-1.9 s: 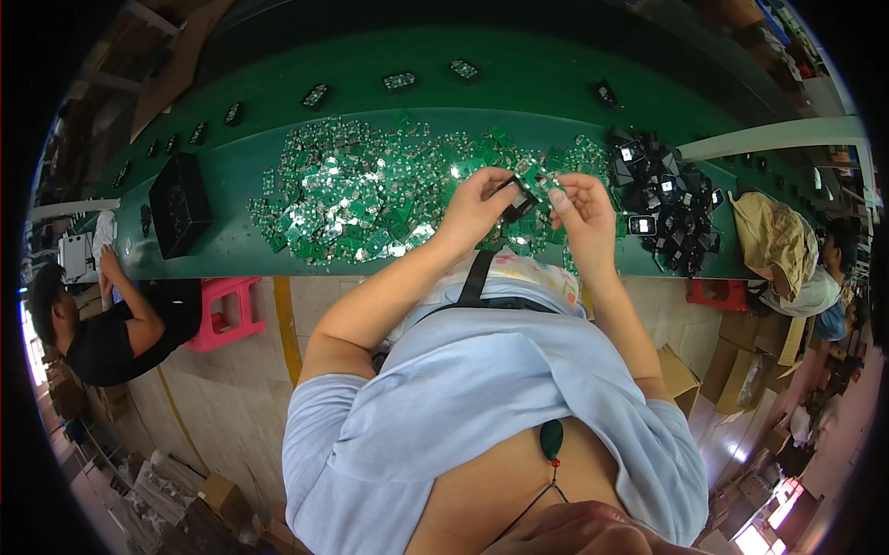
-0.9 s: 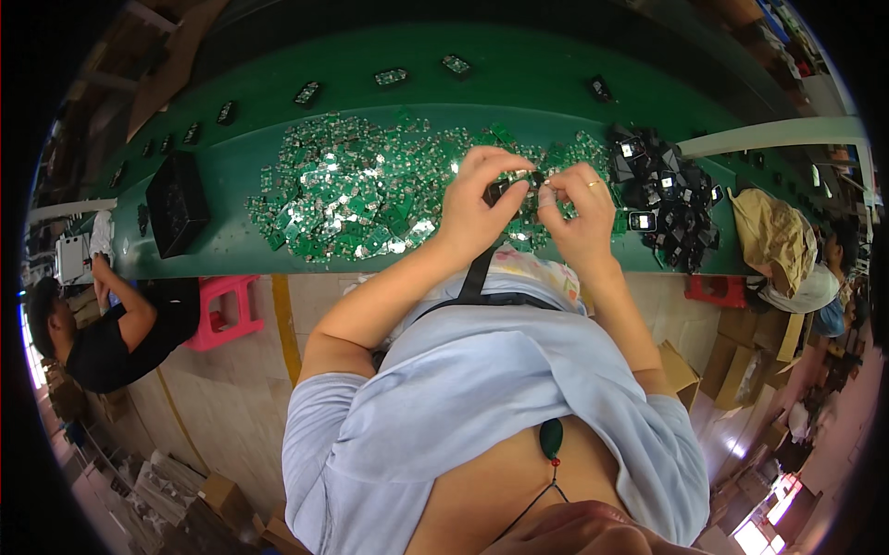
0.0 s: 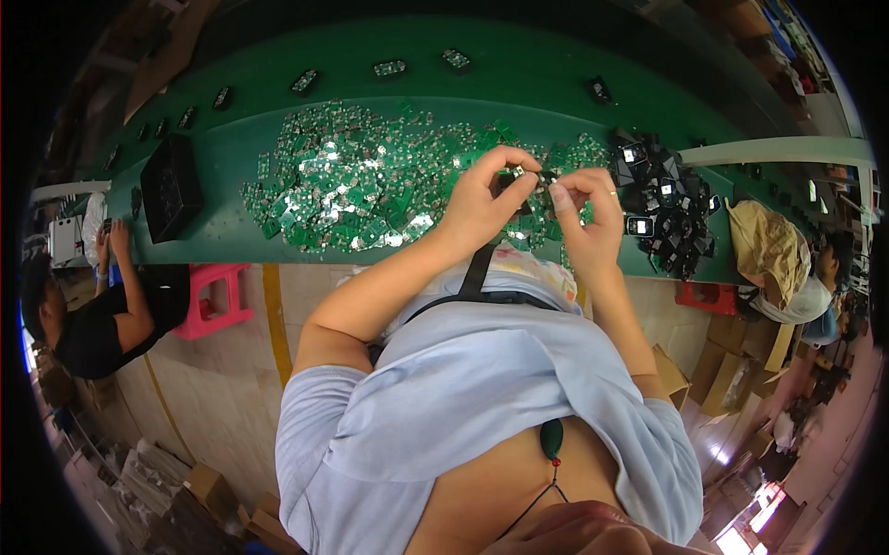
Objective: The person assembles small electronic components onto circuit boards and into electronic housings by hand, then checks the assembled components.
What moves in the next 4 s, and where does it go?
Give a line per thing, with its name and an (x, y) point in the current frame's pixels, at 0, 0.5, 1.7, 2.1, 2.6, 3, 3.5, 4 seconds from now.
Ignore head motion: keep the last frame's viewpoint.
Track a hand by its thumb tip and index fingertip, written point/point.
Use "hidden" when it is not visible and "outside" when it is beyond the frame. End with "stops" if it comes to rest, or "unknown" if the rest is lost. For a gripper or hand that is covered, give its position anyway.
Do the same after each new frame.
black plastic housing: (508, 186) (504, 184) (495, 175) (500, 172) (510, 174) (498, 158) (528, 176) (516, 179)
green circuit board: (540, 180) (533, 178) (524, 176) (533, 174) (538, 167) (534, 156) (524, 182) (518, 194)
left hand: (536, 181)/(537, 166) (528, 176)/(525, 160) (519, 164)/(521, 161) (522, 155)/(525, 151) (527, 155)/(530, 151) (515, 138)/(520, 132) (518, 163)/(525, 161) (520, 178)/(526, 165)
right hand: (552, 190)/(559, 186) (548, 203)/(553, 195) (541, 196)/(540, 175) (544, 184)/(530, 171) (539, 176)/(532, 167) (535, 174)/(542, 149) (550, 195)/(552, 164) (540, 213)/(548, 187)

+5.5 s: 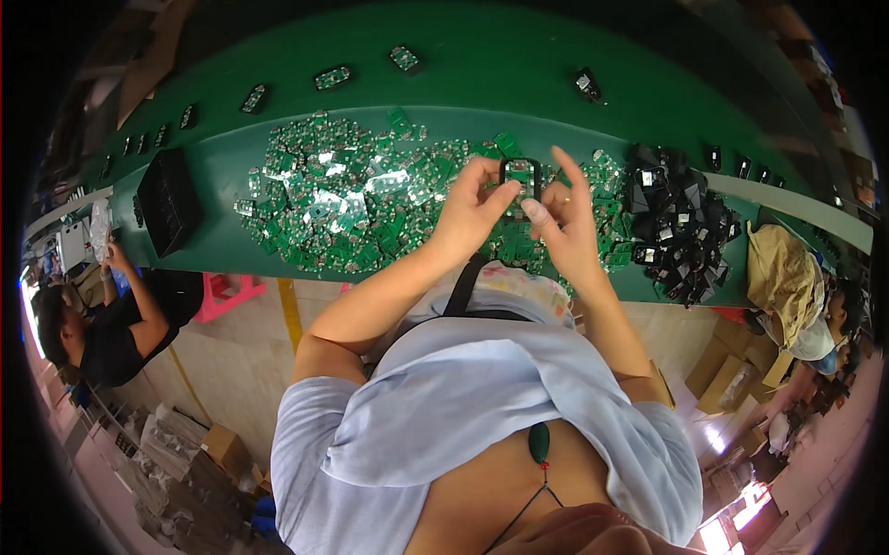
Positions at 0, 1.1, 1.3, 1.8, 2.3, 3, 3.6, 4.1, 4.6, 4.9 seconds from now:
black plastic housing: (520, 187) (460, 75) stops
green circuit board: (520, 187) (460, 72) stops
black plastic housing: (588, 86) (514, 174) (498, 192) (520, 207) (524, 224) (506, 242) (509, 252) (511, 266) (500, 292) (492, 278)
green circuit board: hidden hidden hidden (591, 158) (582, 223) (546, 240) (541, 239) (539, 239) (544, 253) (541, 261)
left hand: (516, 185)/(507, 176) (509, 175)/(507, 157) (494, 189)/(495, 174) (511, 196)/(514, 187) (517, 212)/(513, 195) (518, 218)/(510, 201) (521, 229)/(515, 209) (537, 249)/(532, 228) (530, 261)/(534, 254) (528, 262)/(532, 248)
right hand: (527, 201)/(537, 166) (524, 189)/(522, 172) (572, 164)/(570, 147) (596, 172)/(602, 164) (588, 225)/(591, 213) (559, 253)/(570, 236) (557, 251)/(569, 238) (550, 256)/(560, 243) (548, 265)/(551, 264) (546, 279)/(554, 276)

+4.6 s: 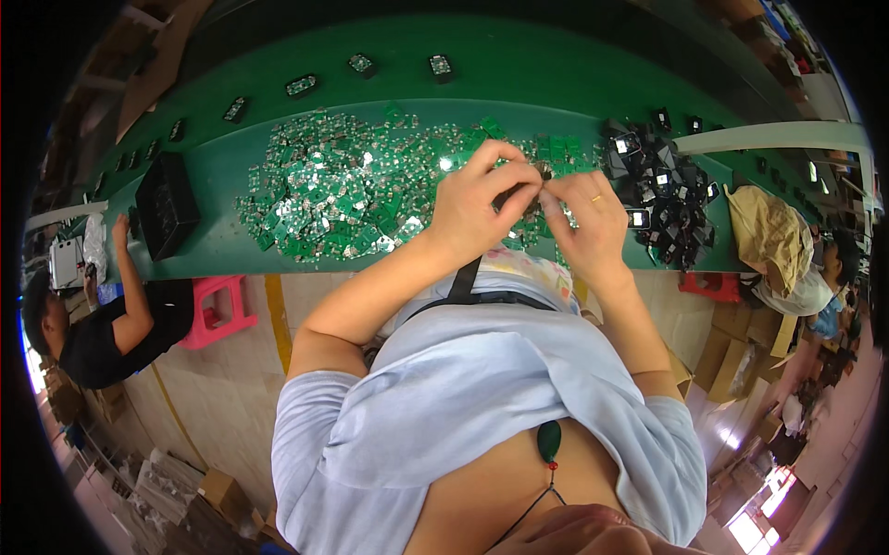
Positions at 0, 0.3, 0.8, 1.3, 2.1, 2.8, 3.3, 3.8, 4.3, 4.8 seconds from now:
black plastic housing: (510, 197) (501, 185) (503, 189) (507, 191) (514, 192) (491, 185) (498, 191) (534, 183) (534, 179) (525, 150)
green circuit board: (543, 178) (541, 184) (538, 178) (539, 178) (540, 175) (522, 191) (497, 204) (547, 186) (532, 180) (521, 150)
left hand: (531, 187)/(534, 177) (529, 187)/(531, 175) (526, 182)/(531, 154) (530, 184)/(533, 156) (530, 184)/(533, 156) (501, 185)/(505, 158) (511, 189)/(510, 180) (530, 187)/(528, 168) (528, 185)/(525, 163) (519, 138)/(516, 134)
right hand: (548, 192)/(551, 185) (549, 204)/(556, 195) (547, 206)/(551, 195) (552, 207)/(550, 194) (545, 181)/(531, 177) (551, 201)/(557, 179) (515, 232)/(510, 214) (553, 196)/(557, 190) (539, 196)/(543, 180) (536, 166)/(542, 150)

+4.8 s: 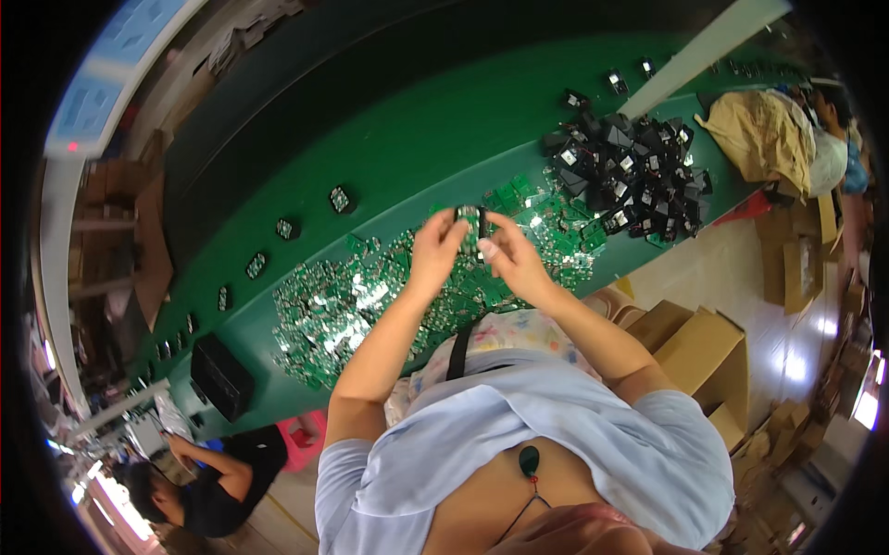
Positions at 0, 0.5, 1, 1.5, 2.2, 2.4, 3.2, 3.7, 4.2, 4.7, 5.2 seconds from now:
black plastic housing: (471, 230) (393, 124) (360, 146) stops
black plastic housing: (574, 100) (574, 100) (574, 100) (574, 100) (574, 100) (574, 100) (574, 100) (537, 94) (531, 296) (504, 359) (494, 329)
left hand: (462, 218)/(459, 213) (418, 137)/(407, 122) (488, 365)/(501, 368) (457, 355)/(474, 352) (463, 381)/(475, 377) (470, 382)/(485, 372) (520, 209)/(538, 197) (531, 94)/(523, 81) (522, 288)/(534, 258) (495, 350)/(493, 330) (503, 328)/(495, 291)
right hand: (485, 244)/(486, 219) (552, 368)/(545, 367) (486, 419)/(484, 419) (511, 386)/(511, 379) unknown

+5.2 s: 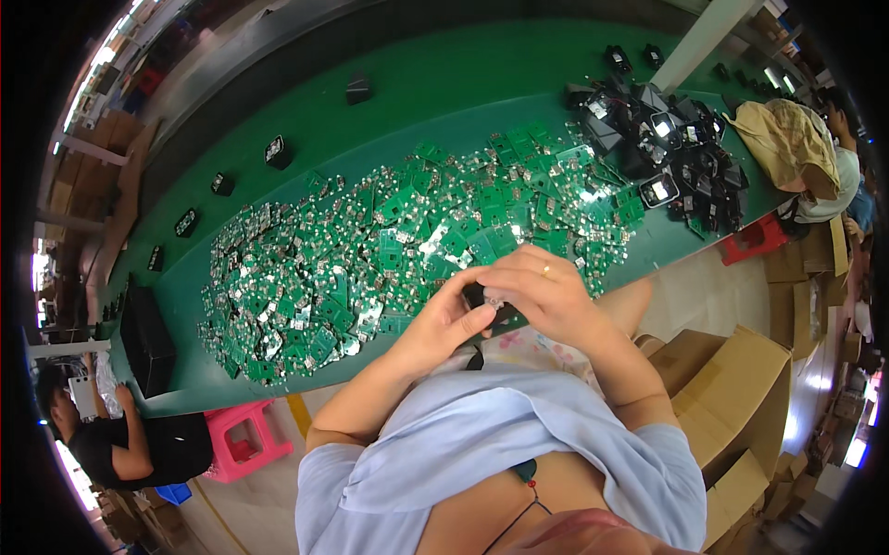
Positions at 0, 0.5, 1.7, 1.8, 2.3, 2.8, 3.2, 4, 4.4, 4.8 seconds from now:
black plastic housing: (486, 300) (471, 253) (460, 245) (462, 246) (461, 251) (442, 231) (438, 250) (423, 254) (418, 250) (434, 254)
green circuit board: hidden hidden (462, 218) (465, 218) (464, 219) (440, 210) (439, 224) (422, 224) (410, 222) (434, 225)
left hand: (497, 317)/(491, 262) (473, 250)/(472, 227) (472, 234)/(469, 213) (473, 235)/(468, 210) (487, 247)/(481, 221) (471, 238)/(472, 228) (467, 255)/(469, 221) (460, 258)/(452, 210) (456, 254)/(449, 208) (469, 259)/(464, 212)
right hand: (505, 291)/(496, 265) (580, 203)/(593, 187) (499, 241)/(517, 221) (503, 241)/(521, 222) (496, 236)/(496, 222) (496, 242)/(490, 228) (500, 252)/(498, 234) (504, 269)/(484, 244) (502, 245)/(508, 201) (484, 241)/(491, 222)

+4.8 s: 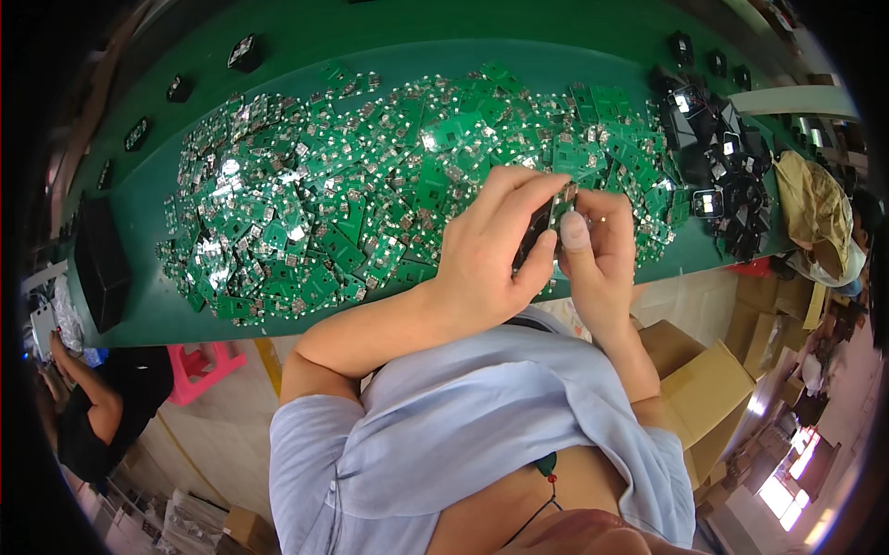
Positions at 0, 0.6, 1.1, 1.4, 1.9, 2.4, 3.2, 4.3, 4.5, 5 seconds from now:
black plastic housing: (536, 229) (540, 206) (559, 216) (565, 214) (586, 191) outside outside stops
green circuit board: (565, 203) (559, 229) (582, 222) (586, 212) (583, 189) outside outside stops
black plastic housing: (681, 49) (681, 49) (681, 49) (681, 49) (681, 49) (673, 39) (543, 156) (583, 259) (579, 253) (571, 215)
green circuit board: hidden hidden hidden hidden hidden hidden hidden (593, 192) (577, 194) (626, 198)
left hand: (547, 230)/(563, 176) (535, 214)/(540, 154) (554, 215)/(547, 183) (561, 227)/(544, 185) (571, 193)/(564, 156) outside (516, 161)/(537, 128) (570, 257)/(587, 234) (564, 245)/(579, 222) (552, 208)/(560, 185)
right hand: (569, 215)/(572, 189) (583, 240)/(599, 202) (578, 235)/(584, 224) (577, 228)/(592, 216) (580, 207)/(600, 162) (652, 33)/(697, 29) (545, 191)/(544, 153) (608, 230)/(613, 209) (590, 228)/(591, 206) (642, 210)/(628, 187)

